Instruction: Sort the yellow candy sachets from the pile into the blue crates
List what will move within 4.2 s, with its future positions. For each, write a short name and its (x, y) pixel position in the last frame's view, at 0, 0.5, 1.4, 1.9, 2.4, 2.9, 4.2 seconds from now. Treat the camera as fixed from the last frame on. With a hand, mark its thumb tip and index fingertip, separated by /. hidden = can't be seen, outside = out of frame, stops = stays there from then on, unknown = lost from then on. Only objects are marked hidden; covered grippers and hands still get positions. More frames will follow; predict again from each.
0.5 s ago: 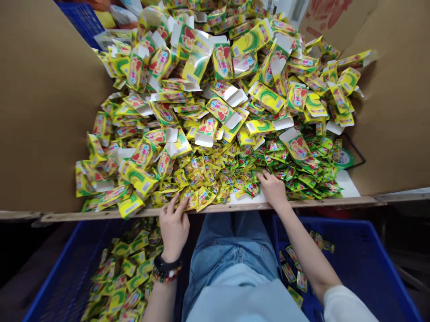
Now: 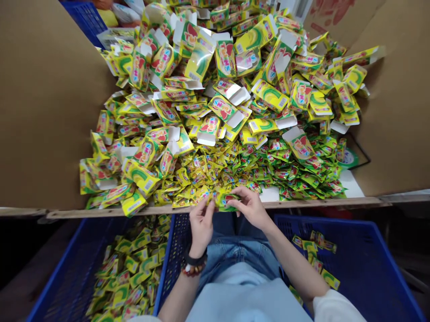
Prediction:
yellow candy box with white flap: (208, 130) (208, 130) (225, 160) (241, 182) (247, 192) (247, 191) (250, 202)
small bunch of green and yellow sachets: (224, 199) (254, 187) (256, 183) (256, 183) hidden hidden hidden
left hand: (211, 201)/(213, 198) (220, 149)/(203, 138) (223, 167)/(239, 155) (233, 188)/(244, 175) (248, 199)/(245, 180) (253, 199)/(244, 181) (256, 208)/(251, 191)
right hand: (229, 201)/(229, 196) (254, 189)/(255, 183) (261, 178)/(263, 174) (265, 184)/(262, 180) (259, 188)/(251, 186) (249, 193)/(242, 192) (250, 207)/(246, 194)

